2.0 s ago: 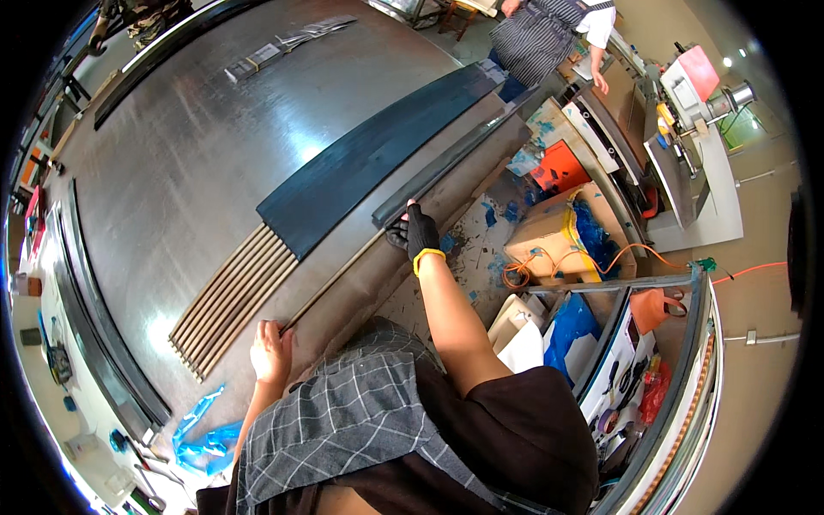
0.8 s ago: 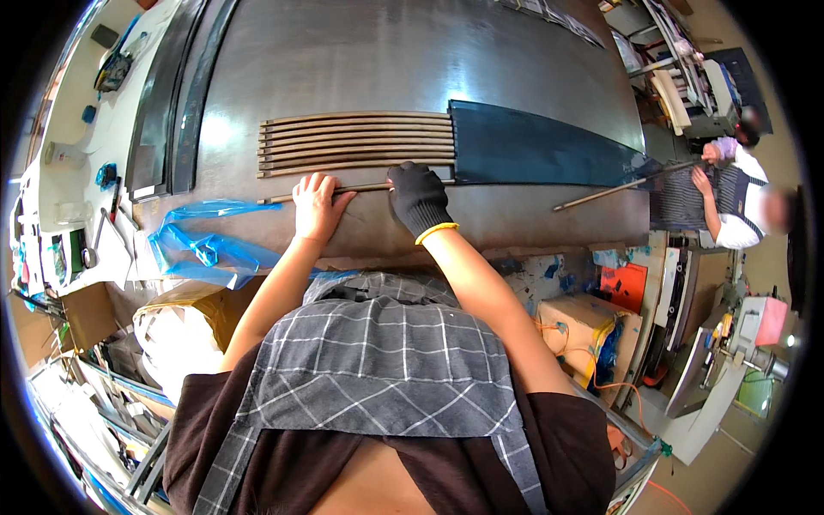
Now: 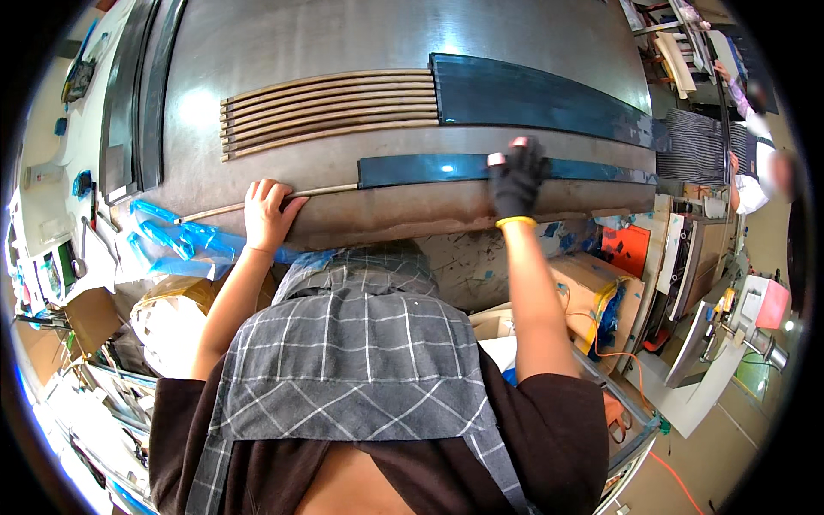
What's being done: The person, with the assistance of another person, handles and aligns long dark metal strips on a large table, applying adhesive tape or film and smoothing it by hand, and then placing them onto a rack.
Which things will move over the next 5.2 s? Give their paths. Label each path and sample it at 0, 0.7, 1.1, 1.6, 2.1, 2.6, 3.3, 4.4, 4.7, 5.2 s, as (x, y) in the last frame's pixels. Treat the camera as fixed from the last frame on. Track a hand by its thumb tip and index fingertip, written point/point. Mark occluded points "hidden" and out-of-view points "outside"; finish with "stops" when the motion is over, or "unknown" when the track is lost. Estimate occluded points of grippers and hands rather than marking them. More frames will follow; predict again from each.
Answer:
metal rod with dark strip: (431, 169) (460, 164) (513, 171) (461, 170) (462, 165) (510, 168) (517, 174) (480, 165) (458, 166) (456, 168)
left hand: (302, 198)/(288, 194) (281, 198)/(274, 193) (242, 214)/(235, 208) (279, 207)/(265, 201) (306, 198)/(291, 190) (264, 211)/(252, 200) (213, 228)/(203, 219) (306, 197)/(289, 194) stops
right hand: (486, 160)/(519, 139) (519, 165)/(560, 145) (628, 167)/(644, 164) (597, 172)/(621, 159) (316, 210)/(343, 148) (582, 153)/(614, 154) (634, 161)/(649, 158) (441, 144)/(372, 133) (379, 178)/(390, 174) (376, 177)/(391, 171)

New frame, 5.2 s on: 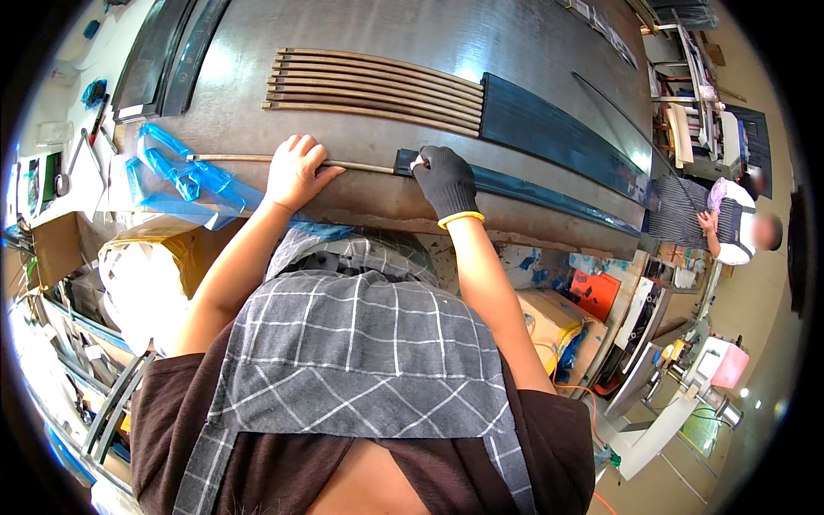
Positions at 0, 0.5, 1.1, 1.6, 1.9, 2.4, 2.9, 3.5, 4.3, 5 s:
metal rod with dark strip: (487, 180) (488, 182) (488, 184) (506, 188) (567, 205) (595, 213) stops
metal rod with dark strip: hidden hidden hidden hidden (522, 149) (522, 149) (522, 149) (518, 153) (463, 178) (511, 189)
blue plastic backing film: hidden hidden (516, 189) (575, 217) (668, 337) (481, 226) (206, 169) (210, 176) hidden hidden
left hand: (335, 170)/(321, 160) (337, 169)/(321, 160) (338, 171)/(319, 163) (283, 165)/(271, 158) (369, 167)/(361, 157) (432, 190)/(432, 247) (199, 105)/(199, 85) (356, 143)/(337, 131) (366, 171)/(353, 163) (343, 167)/(334, 160)
right hand: (409, 170)/(423, 168) (414, 166)/(425, 169) (402, 173)/(409, 168) (601, 255)/(605, 256) (665, 386)/(666, 385) (575, 200)/(566, 208) (427, 156)/(438, 142) (397, 139)/(403, 133) (496, 181)/(531, 171) (531, 185)/(569, 181)

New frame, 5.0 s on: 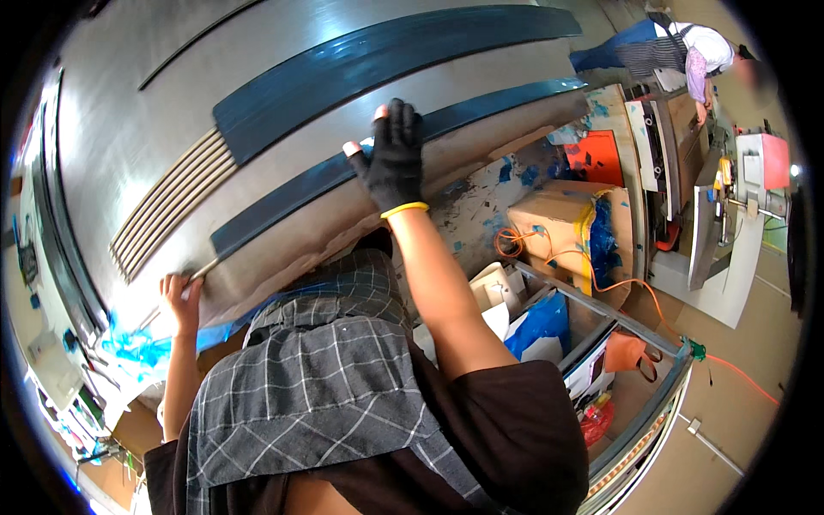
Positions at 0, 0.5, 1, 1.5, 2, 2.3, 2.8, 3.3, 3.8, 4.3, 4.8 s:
metal rod with dark strip: (322, 178) (430, 127) (287, 191) (317, 175) (400, 143) (429, 126) (291, 189) (242, 221) (274, 202) stops
left hand: (198, 282)/(187, 284) (176, 311)/(167, 308) (195, 282)/(182, 277) (209, 267)/(193, 266) (194, 293)/(178, 289) (183, 314)/(171, 308) (188, 291)/(175, 289) (206, 279)/(194, 278) (208, 273)/(191, 278) stops
right hand: (349, 148)/(387, 104) (561, 68)/(568, 64) (387, 139)/(401, 95) (207, 247)/(217, 197) (468, 84)/(507, 65) (554, 58)/(571, 56) (416, 106)/(431, 66) (189, 307)/(164, 253) (233, 240)/(240, 232) (232, 240)/(242, 227) (239, 232)/(244, 221)

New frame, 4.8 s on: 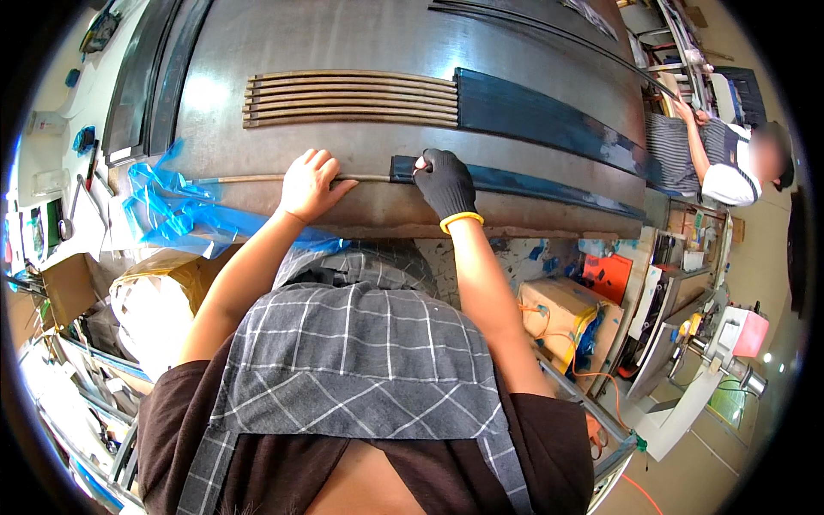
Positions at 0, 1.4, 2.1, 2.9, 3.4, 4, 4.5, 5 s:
metal rod with dark strip: (483, 178) (481, 171) (498, 75) (496, 68) stops
metal rod with dark strip: hidden (503, 138) (503, 138) (503, 138) (500, 130) (452, 169) (450, 171) (477, 172)
blue plastic backing film: (515, 183) hidden hidden (279, 190) (215, 188) hidden hidden hidden
left hand: (351, 182)/(332, 176) (261, 175)/(254, 168) (329, 54)/(323, 47) (228, 190)/(221, 195) (328, 129)/(319, 119) (268, 176)/(258, 168) (333, 177)/(323, 170) (317, 174)/(310, 166)
right hand: (412, 173)/(421, 168) (543, 177)/(519, 199) (540, 84)/(515, 92) (390, 166)/(385, 159) (388, 122)/(392, 112) (441, 177)/(461, 152) (368, 178)/(404, 139) (518, 169)/(552, 160)

